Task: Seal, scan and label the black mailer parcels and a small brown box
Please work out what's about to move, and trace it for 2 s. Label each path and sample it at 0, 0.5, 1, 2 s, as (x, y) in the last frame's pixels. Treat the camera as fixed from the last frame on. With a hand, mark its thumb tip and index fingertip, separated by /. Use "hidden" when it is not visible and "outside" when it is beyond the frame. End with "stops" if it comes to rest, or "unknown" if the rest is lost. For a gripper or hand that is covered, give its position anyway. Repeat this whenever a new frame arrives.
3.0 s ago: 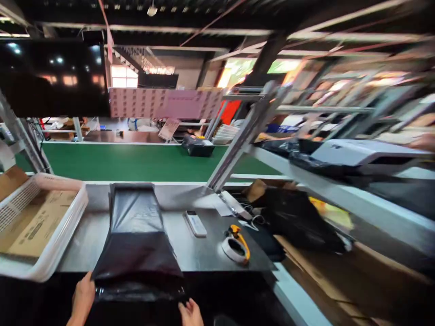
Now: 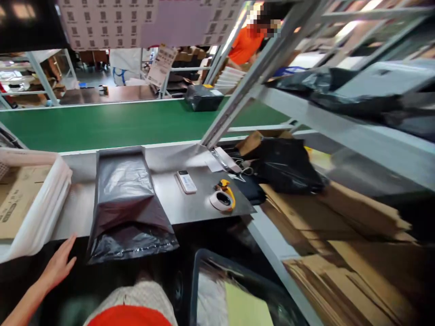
black plastic mailer bag with box inside: (127, 205) (128, 205) (129, 203) (126, 181)
left hand: (74, 254)/(77, 236) (92, 239)/(112, 236) (92, 230)/(94, 228) (87, 210)/(83, 214)

